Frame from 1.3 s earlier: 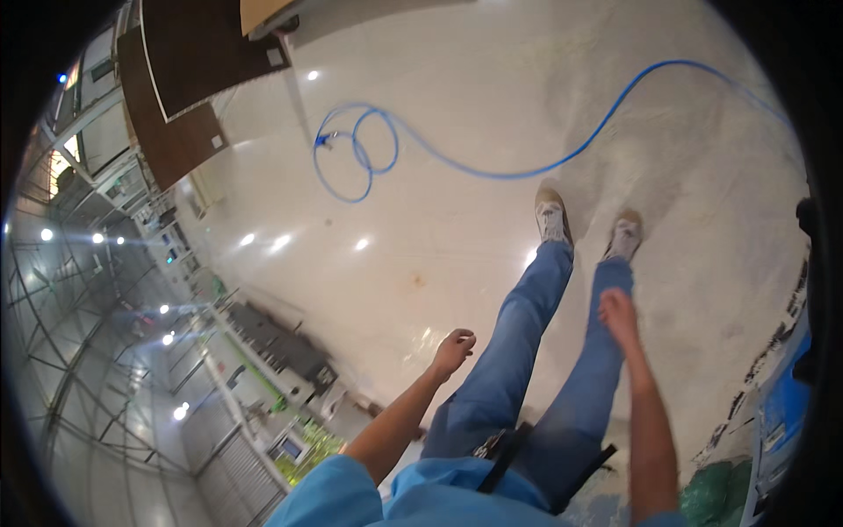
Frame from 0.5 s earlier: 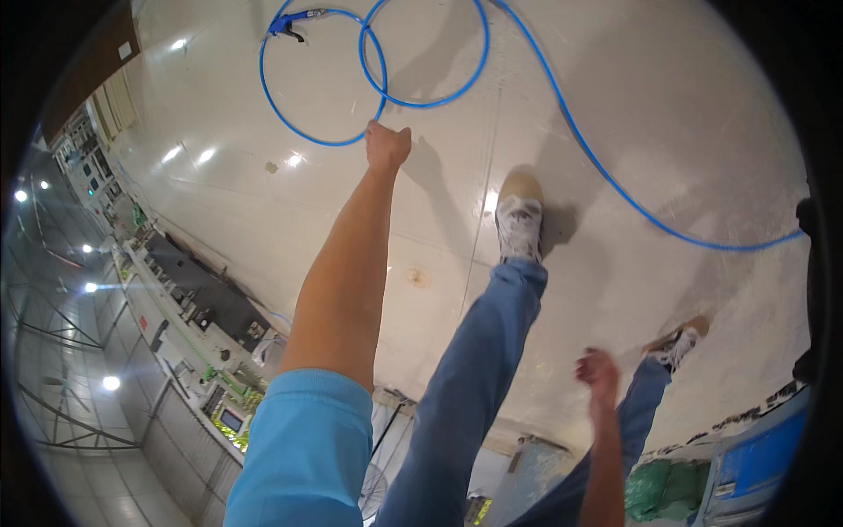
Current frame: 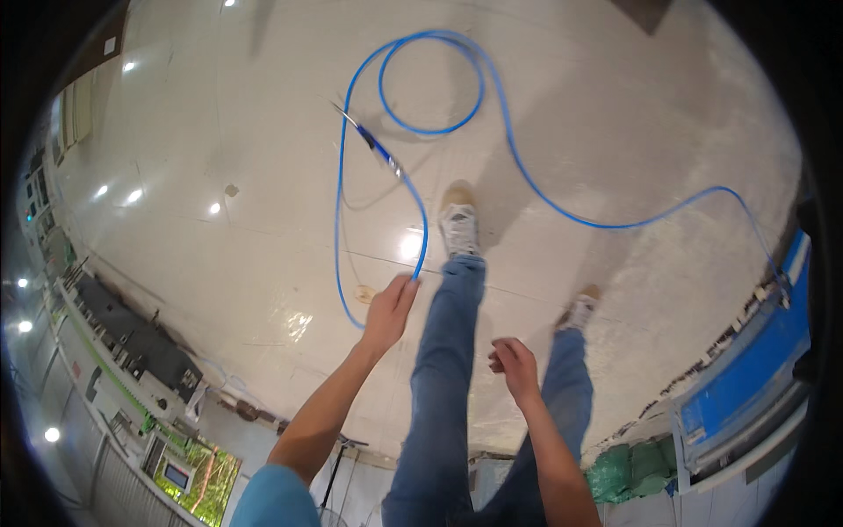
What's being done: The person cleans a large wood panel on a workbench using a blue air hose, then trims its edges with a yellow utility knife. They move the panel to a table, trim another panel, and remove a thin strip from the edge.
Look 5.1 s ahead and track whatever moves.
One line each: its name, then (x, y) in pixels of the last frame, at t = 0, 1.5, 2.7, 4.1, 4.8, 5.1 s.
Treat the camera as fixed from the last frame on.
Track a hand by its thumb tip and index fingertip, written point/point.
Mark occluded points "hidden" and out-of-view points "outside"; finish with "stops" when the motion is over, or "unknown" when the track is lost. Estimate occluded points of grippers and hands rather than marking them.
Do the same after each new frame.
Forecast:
blue air hose with blow gun: (370, 140) outside (666, 508) (730, 459) (705, 478) (690, 491)
left hand: (413, 287)/(414, 287) (583, 526)/outside (665, 490)/(667, 485) (720, 460)/(728, 456) (721, 467)/(728, 459) (710, 473)/(718, 466)
right hand: (498, 342)/(490, 342) (645, 525)/(648, 521) (666, 496)/(660, 493) (731, 452)/(730, 449) (704, 470)/(698, 471) (687, 479)/(679, 481)

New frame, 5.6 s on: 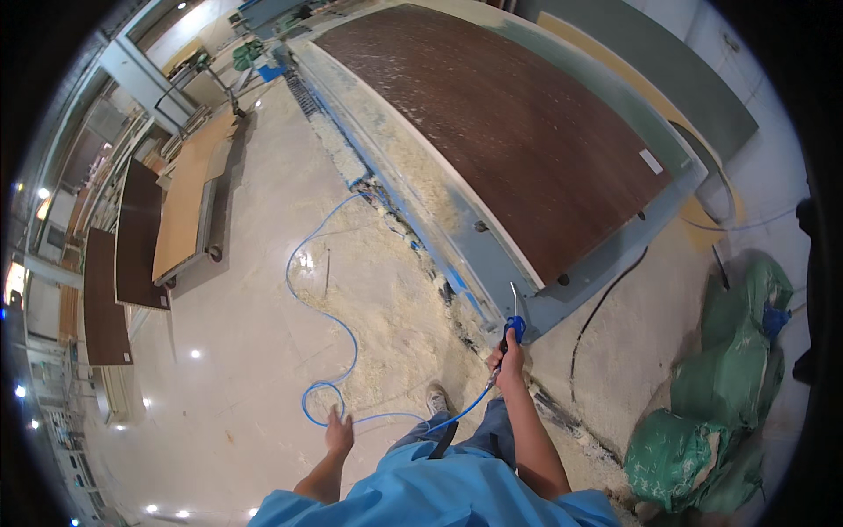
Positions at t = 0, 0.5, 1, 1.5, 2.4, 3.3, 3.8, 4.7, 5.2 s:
blue air hose with blow gun: (512, 331) (480, 276) (435, 229) (420, 182) (374, 121) (325, 72) (340, 79) (435, 246) (492, 240)
left hand: (350, 416)/(333, 404) (393, 385)/(375, 363) (318, 370)/(310, 377) (313, 326)/(306, 341) (266, 259)/(261, 270) (257, 193)/(253, 204) (248, 205)/(248, 217) (304, 215)/(311, 206) (403, 166)/(412, 152)
right hand: (513, 328)/(501, 349) (485, 270)/(470, 285) (436, 221)/(429, 240) (419, 176)/(411, 192) (375, 118)/(369, 131) (327, 73)/(321, 81) (338, 73)/(329, 82) (431, 237)/(413, 248) (496, 241)/(473, 245)

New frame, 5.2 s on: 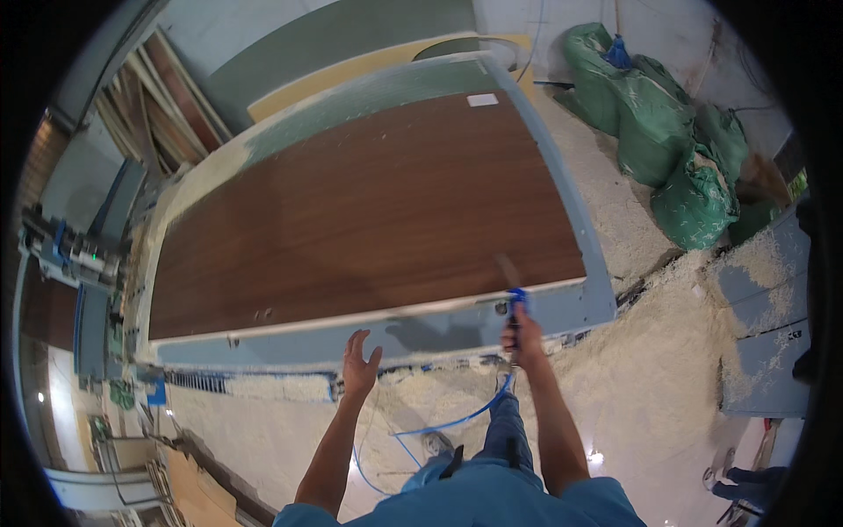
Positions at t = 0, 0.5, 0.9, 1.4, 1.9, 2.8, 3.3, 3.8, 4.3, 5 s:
blue air hose with blow gun: (516, 304) (542, 183) (522, 119) (456, 100) (508, 96) (506, 106) (505, 237) (302, 313) (271, 287) (299, 300)
left hand: (379, 352)/(366, 333) (460, 221)/(446, 202) (468, 209)/(454, 190) (470, 212)/(456, 194) (468, 213)/(455, 195) (471, 206)/(458, 188) (395, 247)/(382, 232) (265, 317)/(257, 305) (296, 420)/(288, 411) (302, 438)/(301, 435)
right hand: (520, 302)/(512, 325) (551, 179)/(537, 195) (524, 116)/(519, 125) (452, 100)/(459, 108) (495, 107)/(516, 104) (503, 103)/(506, 122) (505, 226)/(515, 256) (298, 322)/(317, 323) (265, 318)/(269, 313) (296, 304)/(312, 311)

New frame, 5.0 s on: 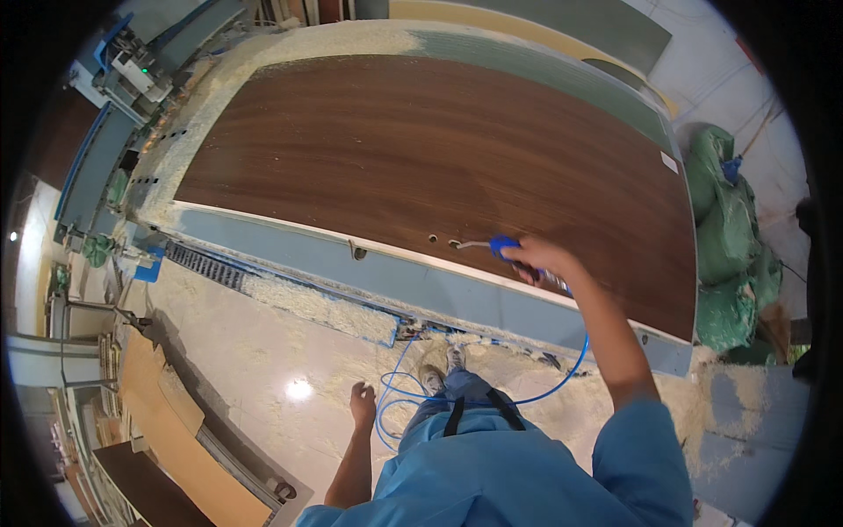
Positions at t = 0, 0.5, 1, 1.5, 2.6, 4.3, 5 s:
blue air hose with blow gun: (507, 249) (494, 273) (467, 247) (468, 152) (412, 66) (176, 189) (226, 120)
left hand: (368, 387)/(362, 382) (385, 308)/(381, 297) (381, 239)/(372, 219) (363, 163)/(354, 146) (367, 150)/(358, 135) (230, 169)/(221, 163) (228, 169)/(220, 165)
right hand: (502, 252)/(518, 269) (490, 277)/(500, 294) (477, 241)/(475, 265) (472, 145)/(463, 159) (411, 60)/(403, 69) (180, 192)/(186, 186) (230, 120)/(234, 118)

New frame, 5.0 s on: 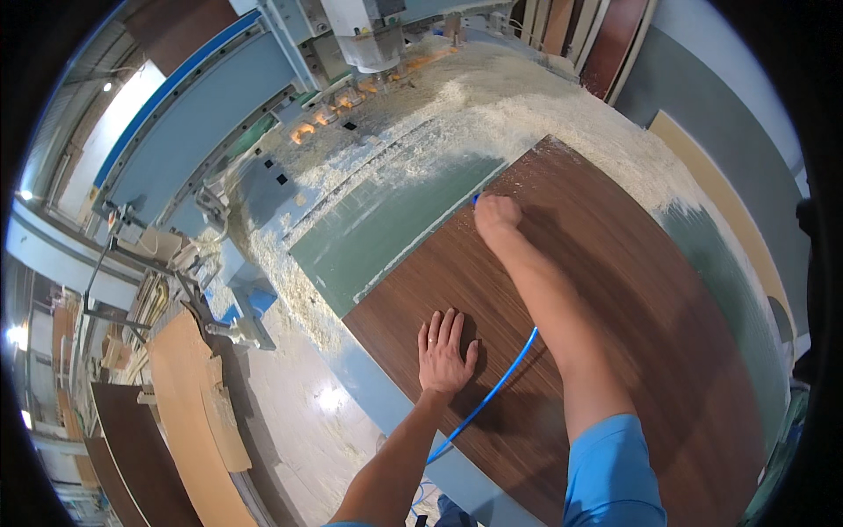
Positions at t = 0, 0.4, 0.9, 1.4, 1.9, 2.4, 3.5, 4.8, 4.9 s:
blue air hose with blow gun: (477, 200) (511, 281) (668, 303) (660, 248) (646, 224) (605, 191) (726, 332) (489, 195) (508, 180)
left hand: (474, 342)/(458, 314) (479, 347)/(467, 316) (523, 283)/(522, 252) (517, 285)/(516, 252) (516, 285)/(517, 253) (520, 285)/(519, 253) (516, 286)/(518, 253) (524, 286)/(521, 254) (523, 286)/(521, 254)
right hand: (485, 208)/(489, 206) (520, 265)/(522, 282) (675, 290)/(660, 305) (669, 239)/(656, 247) (653, 219)/(641, 224) (614, 183)/(599, 192) (730, 318)/(721, 333) (491, 198)/(504, 203) (500, 189)/(518, 192)

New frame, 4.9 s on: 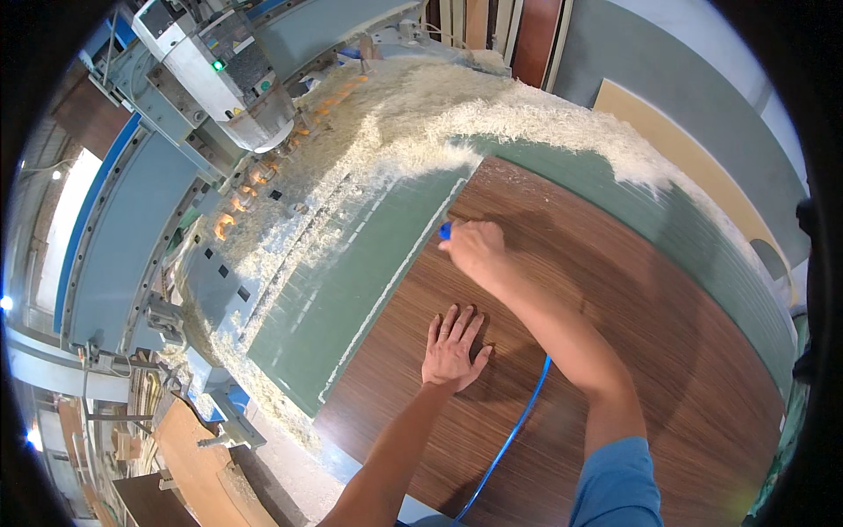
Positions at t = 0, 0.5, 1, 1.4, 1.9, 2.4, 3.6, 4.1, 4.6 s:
blue air hose with blow gun: (448, 232) (440, 209) (394, 283) (596, 314) (542, 446) outside outside (353, 520) (339, 522)
left hand: (488, 348)/(479, 313) (489, 348)/(481, 314) (489, 347)/(478, 313) (486, 347)/(477, 312) (477, 335)/(474, 304) (452, 433)/(471, 411) (325, 510)/(326, 496) (315, 510)/(318, 498) (312, 508)/(326, 499)
right hand: (440, 247)/(462, 241) (437, 222)/(453, 210) (398, 291)/(401, 272) (586, 322)/(606, 309) (560, 465)/(543, 445) outside outside (359, 523)/(355, 522) outside

